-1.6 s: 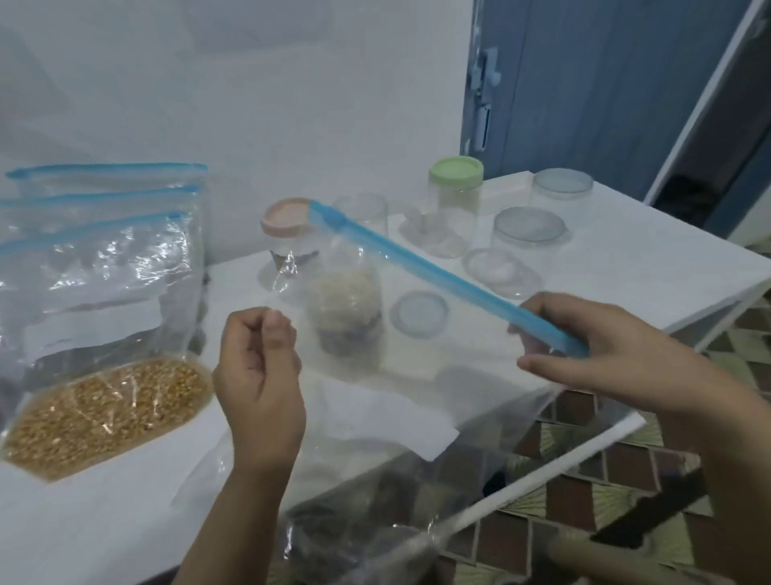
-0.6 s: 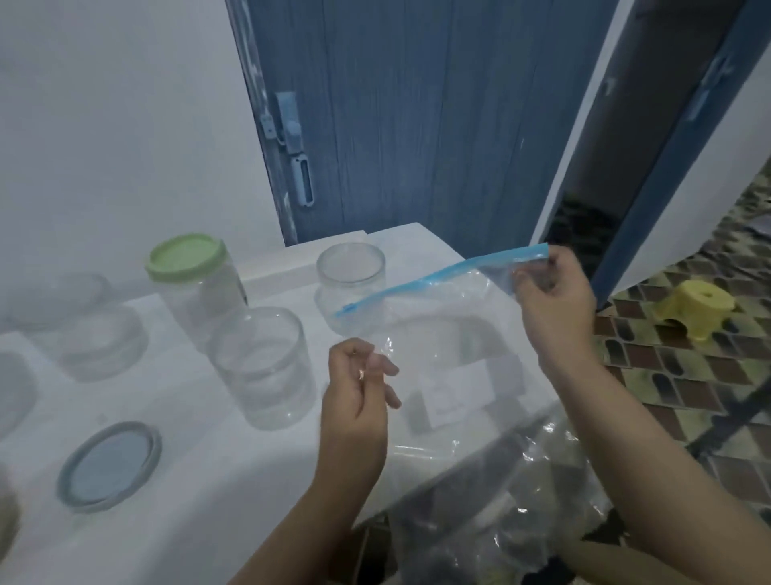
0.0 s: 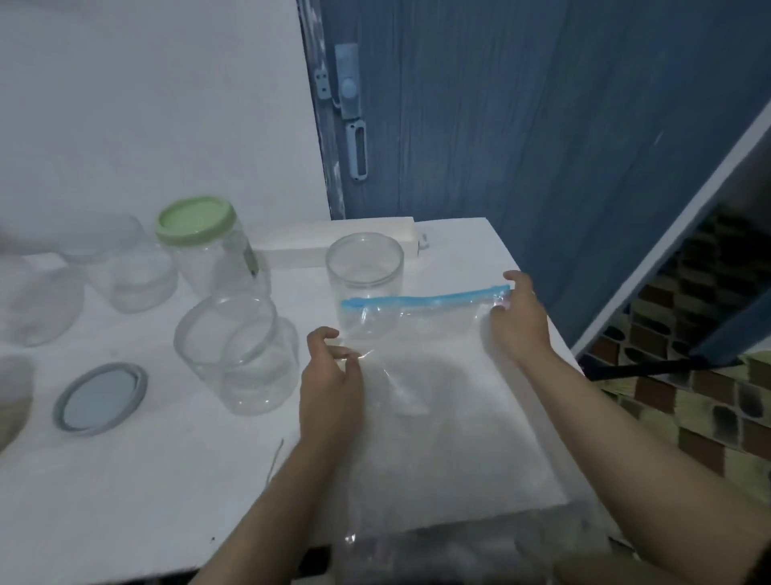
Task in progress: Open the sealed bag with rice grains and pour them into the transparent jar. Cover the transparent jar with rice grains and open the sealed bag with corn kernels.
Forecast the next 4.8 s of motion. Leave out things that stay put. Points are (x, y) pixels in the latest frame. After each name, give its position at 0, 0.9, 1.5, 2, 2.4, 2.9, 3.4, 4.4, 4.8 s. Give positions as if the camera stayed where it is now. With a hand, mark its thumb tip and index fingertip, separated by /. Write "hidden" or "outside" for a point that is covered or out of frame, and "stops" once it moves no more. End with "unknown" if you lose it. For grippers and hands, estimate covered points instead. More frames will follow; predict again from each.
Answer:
empty clear zip bag with blue seal: (446, 428) (450, 406) (444, 390) (434, 380) (424, 373) (425, 372) (433, 388) (391, 367) (391, 367)
small clear round container: (366, 275) (349, 269) (300, 278) (295, 270) stops
long white box: (323, 242) (323, 242) (323, 242) (323, 242) (337, 237) (350, 216) (454, 280) (457, 264) (457, 264)
left hand: (348, 358)/(340, 331) (377, 277)/(353, 256) (365, 296)/(349, 261) (386, 317)/(369, 293) (383, 316)/(368, 292) (384, 316)/(368, 293) (384, 316)/(367, 294) (309, 363)/(316, 334) outside
right hand: (501, 307)/(504, 274) (473, 319)/(467, 290) (462, 295)/(455, 275) (439, 274)/(436, 256) (386, 249)/(391, 213) (411, 229)/(421, 226) (475, 334)/(494, 342) (398, 338)/(393, 328) (35, 387)/(19, 387)

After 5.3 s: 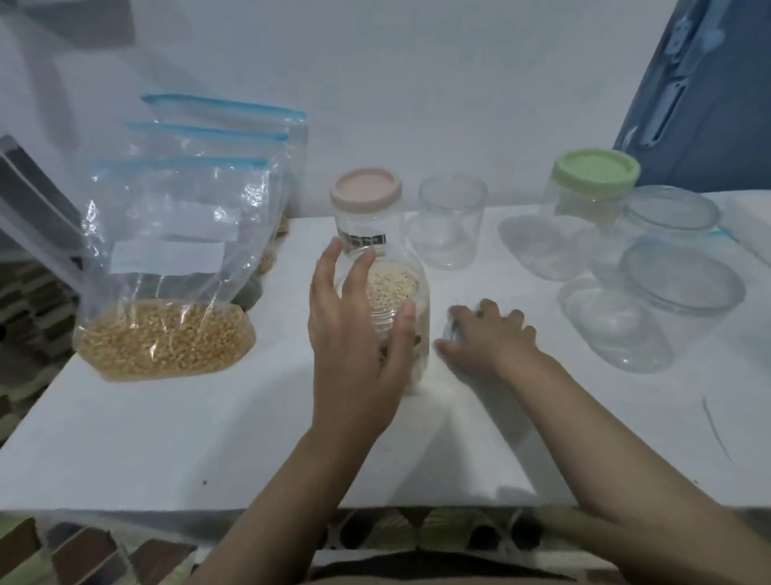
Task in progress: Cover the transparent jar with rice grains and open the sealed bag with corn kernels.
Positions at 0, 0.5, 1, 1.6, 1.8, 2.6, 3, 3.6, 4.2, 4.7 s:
blue-grey jar lid: (460, 328) (400, 241) (371, 279) (380, 283) (379, 282) (374, 282) (323, 253) (297, 193) stops
clear labelled jar of rice: (393, 323) (377, 338) (378, 341) (384, 351) (386, 351) (384, 351) (336, 315) (312, 250) stops
pink jar lid: (366, 189) (366, 189) (366, 189) (366, 189) (366, 189) (366, 189) (366, 189) (366, 192) (334, 300) (343, 303)
clear labelled jar: (369, 233) (369, 233) (369, 233) (369, 233) (369, 233) (369, 233) (369, 233) (368, 247) (347, 367) (363, 371)
left hand: (404, 298)/(373, 249) (324, 263)/(340, 235) (323, 266)/(358, 248) (371, 336)/(368, 266) (376, 338)/(368, 265) (386, 344)/(351, 248) (339, 298)/(305, 252) (321, 221)/(282, 193) (317, 334)/(336, 294) (323, 341)/(348, 301)
right hand: (437, 342)/(453, 316) (376, 275)/(433, 224) (374, 311)/(358, 295) (414, 281)/(408, 262) (408, 292)/(402, 264) (385, 310)/(400, 292) (391, 195)/(396, 166) (344, 219)/(376, 189) (307, 352)/(353, 294) (381, 311)/(402, 269)

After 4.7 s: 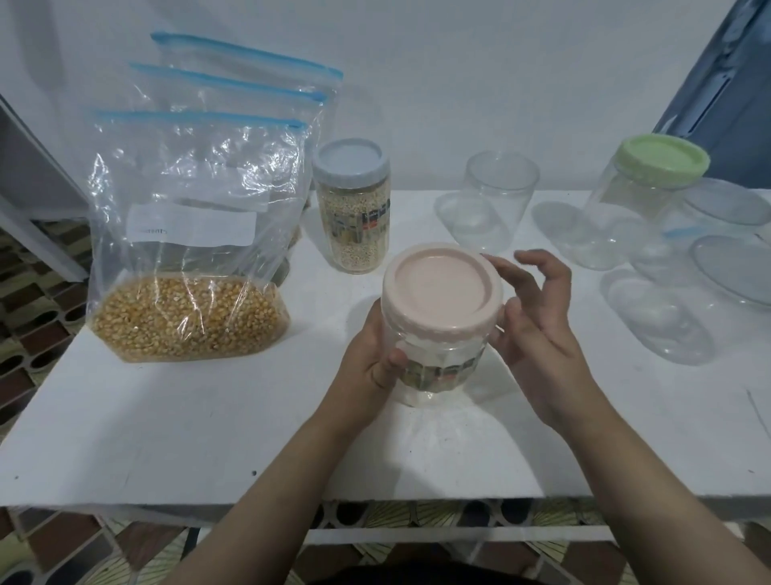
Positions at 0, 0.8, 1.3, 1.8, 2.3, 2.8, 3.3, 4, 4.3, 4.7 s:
pink jar lid: (442, 288) (437, 278) (562, 214) (547, 314) stops
clear labelled jar: (435, 359) (432, 351) (444, 291) (467, 268) (446, 263) stops
zip bag of corn kernels: (192, 239) (192, 239) (192, 239) (192, 239) (192, 239) (212, 249) (214, 245) (78, 218) (53, 215) (94, 211)
left hand: (417, 329)/(417, 285) (429, 313)/(415, 279) (429, 293)/(413, 258) (455, 266)/(422, 238) (246, 173)/(237, 147) (123, 162)/(86, 139) (98, 174)/(83, 146) (43, 78)/(38, 22) outside/(70, 12) outside
right hand: (496, 299)/(515, 253) (409, 348)/(447, 235) (584, 172)/(574, 217) (559, 257)/(551, 257) (377, 120)/(369, 135) (232, 155)/(254, 129) (262, 173)/(304, 156) (78, 38)/(58, 27) (57, 10)/(39, 18) (174, 3)/(150, 12)

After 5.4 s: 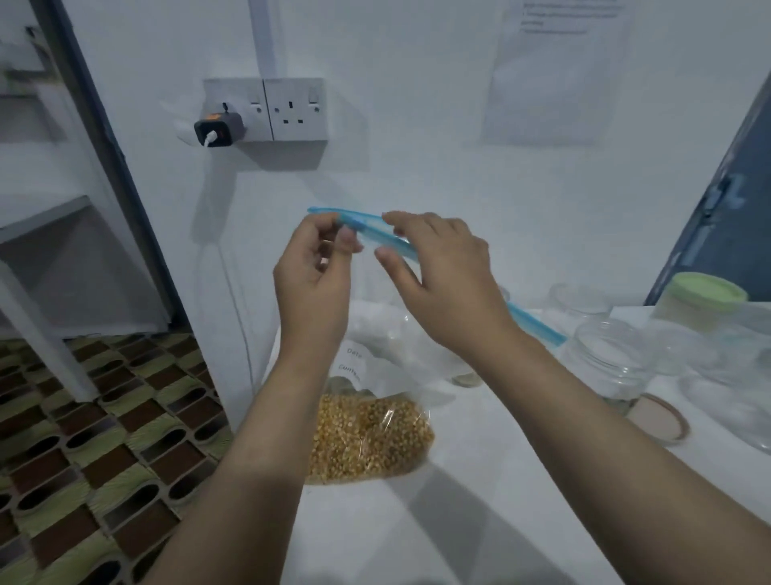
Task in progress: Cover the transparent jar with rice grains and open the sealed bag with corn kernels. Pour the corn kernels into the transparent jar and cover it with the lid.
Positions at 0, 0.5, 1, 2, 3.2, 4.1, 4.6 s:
zip bag of corn kernels: (385, 362) (397, 361) (408, 350) (402, 359) (414, 367) (447, 335) (496, 290)
left hand: (348, 224)/(357, 224) (306, 323)/(322, 346) (317, 277)/(330, 291) (262, 350)/(280, 344) (287, 332)/(293, 328) (285, 260)/(290, 264) (304, 186)/(315, 192)
right hand: (383, 246)/(384, 228) (393, 218)/(393, 234) (472, 201)/(463, 213) (485, 228)/(479, 236) (529, 263)/(515, 272) (606, 220)/(587, 233) (675, 146)/(652, 171)

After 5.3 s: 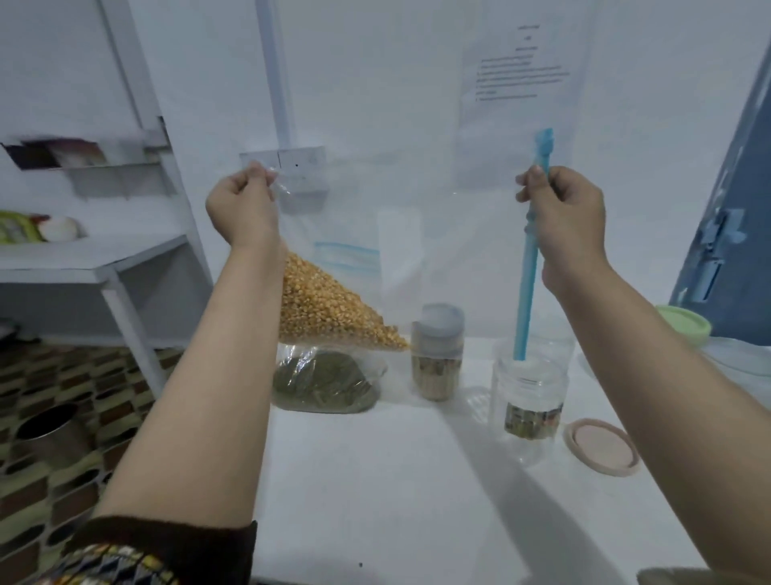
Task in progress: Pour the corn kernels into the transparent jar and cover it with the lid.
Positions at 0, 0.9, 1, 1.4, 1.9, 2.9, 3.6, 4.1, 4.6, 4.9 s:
zip bag of corn kernels: (398, 259) (418, 257) (421, 255) (433, 246) (440, 241) (444, 234) (448, 237) stops
left hand: (257, 166)/(271, 174) (298, 140)/(308, 145) (301, 135)/(311, 143) (309, 119)/(319, 128) (319, 104)/(330, 111) (333, 83)/(342, 93) (338, 85)/(347, 95) (340, 82)/(346, 93) (346, 74)/(355, 87) (350, 70)/(359, 82)
right hand: (535, 162)/(517, 180) (582, 186)/(556, 198) (585, 190)/(559, 200) (604, 185)/(575, 195) (610, 191)/(582, 200) (611, 198)/(590, 196) (620, 197)/(603, 194) (625, 199)/(606, 195) (623, 205)/(608, 200) (622, 207)/(607, 202)

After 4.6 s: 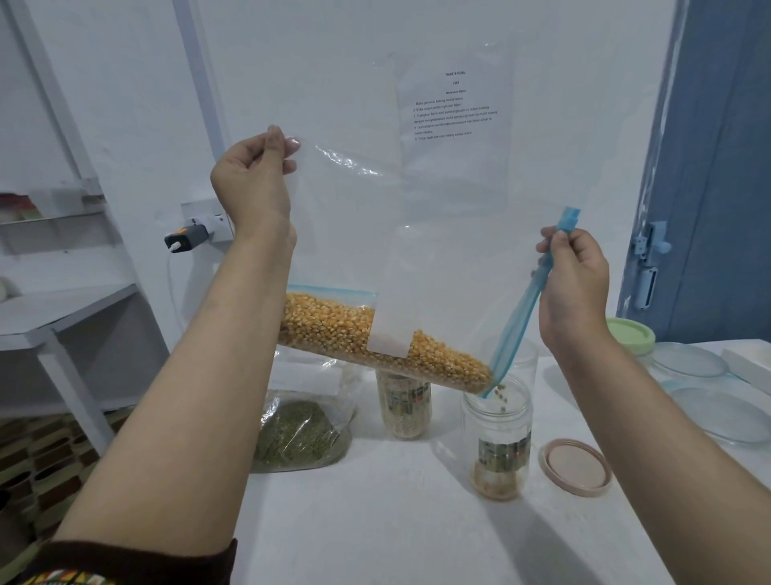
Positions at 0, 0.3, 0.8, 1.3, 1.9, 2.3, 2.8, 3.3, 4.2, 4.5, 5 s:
left hand: (276, 131)/(287, 143) (279, 128)/(290, 138) (280, 128)/(291, 138) (285, 129)/(295, 139) (286, 122)/(297, 133) (288, 118)/(298, 130) (296, 119)/(305, 131) (300, 116)/(307, 126) (314, 118)/(318, 128) (323, 150)/(318, 132) (295, 190)/(309, 140)

